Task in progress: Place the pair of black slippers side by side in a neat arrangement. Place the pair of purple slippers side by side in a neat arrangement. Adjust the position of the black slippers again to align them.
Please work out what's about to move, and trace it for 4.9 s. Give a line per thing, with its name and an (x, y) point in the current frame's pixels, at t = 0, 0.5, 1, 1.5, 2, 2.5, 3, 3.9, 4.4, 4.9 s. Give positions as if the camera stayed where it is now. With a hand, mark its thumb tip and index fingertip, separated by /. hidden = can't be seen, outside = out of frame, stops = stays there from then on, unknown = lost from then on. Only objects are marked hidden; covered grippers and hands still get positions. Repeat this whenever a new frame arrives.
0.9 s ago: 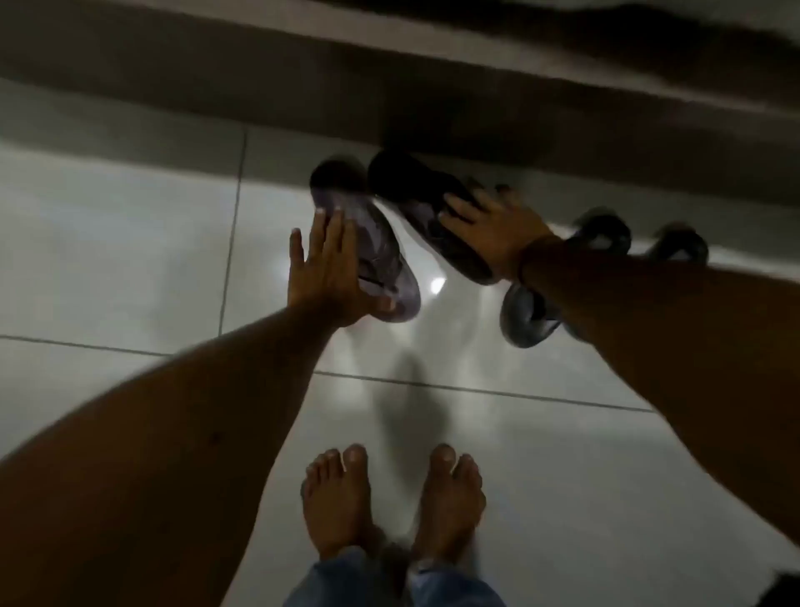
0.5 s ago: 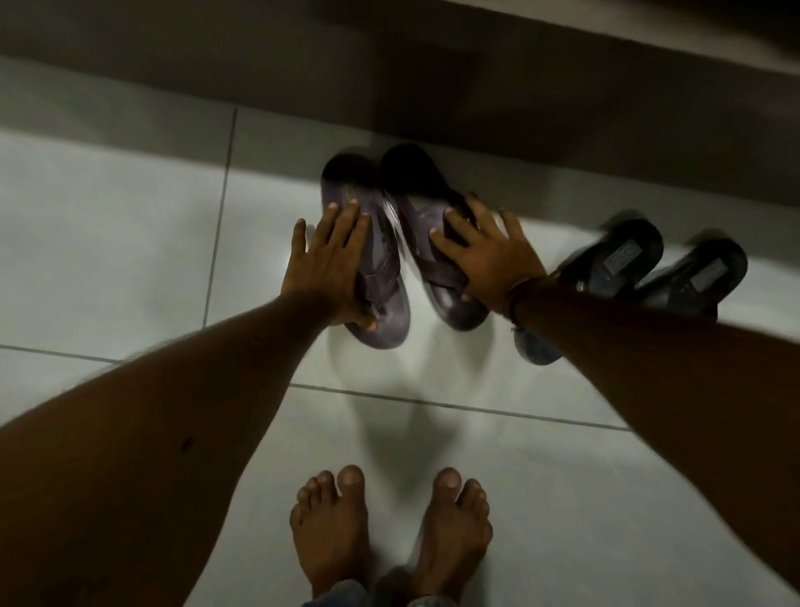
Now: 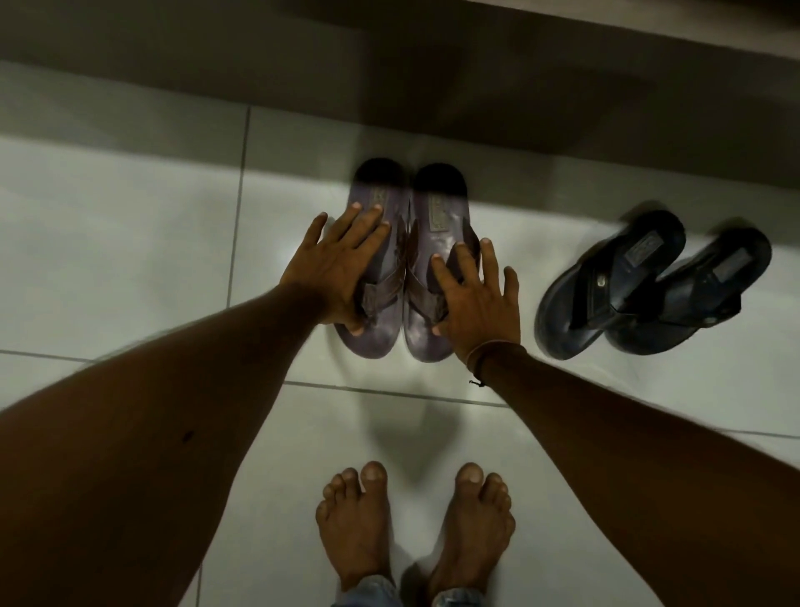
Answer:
purple slipper: (375, 258) (378, 249) (378, 249) (378, 249) (378, 249) (378, 249) (376, 259) (370, 289) (368, 279) (368, 279)
purple slipper: (438, 262) (442, 252) (442, 252) (442, 252) (442, 252) (442, 252) (439, 262) (431, 292) (438, 285) (438, 285)
black slipper: (606, 284) (606, 284) (606, 284) (625, 283) (657, 285) stops
black slipper: (694, 292) (694, 292) (694, 292) (725, 304) (722, 299) (725, 294) (725, 294) (725, 294) (725, 294) (718, 300)
left hand: (372, 333)/(383, 217) (378, 348)/(391, 220) (593, 363)/(644, 248) (618, 355)/(662, 243) (664, 354)/(692, 244) (546, 429)/(563, 299) (376, 339)/(382, 221) (362, 388)/(377, 256) (393, 451)/(381, 431) (665, 364)/(691, 254)
right hand: (429, 325)/(441, 254) (461, 334)/(467, 258) (679, 370)/(750, 298) (696, 358)/(736, 265) (718, 361)/(728, 260) (634, 393)/(647, 282) (447, 331)/(442, 230) (437, 365)/(435, 271) (534, 400)/(558, 291) (741, 374)/(763, 275)

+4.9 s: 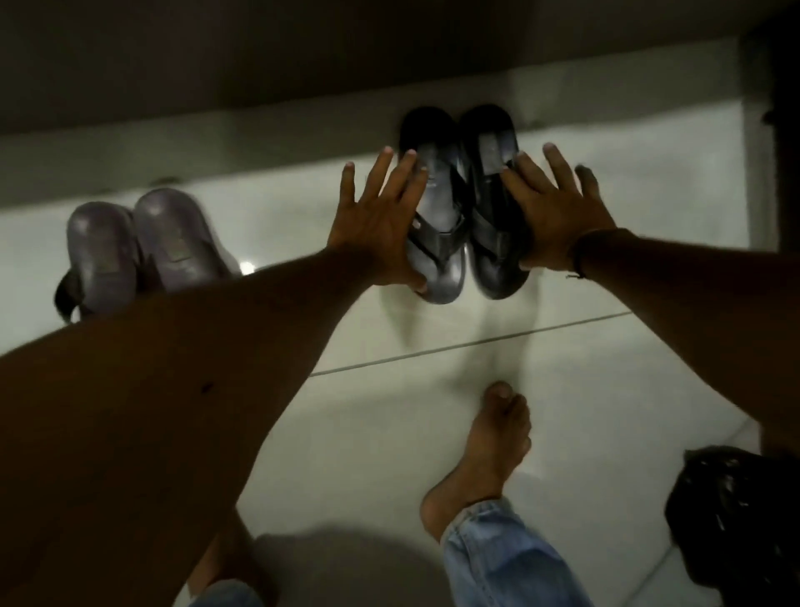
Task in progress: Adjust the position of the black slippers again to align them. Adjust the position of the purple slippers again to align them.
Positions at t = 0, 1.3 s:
black slipper: (434, 204) (429, 244)
black slipper: (495, 202) (490, 237)
left hand: (433, 285)/(422, 165) (452, 325)/(439, 216)
right hand: (517, 271)/(506, 165) (502, 305)/(493, 204)

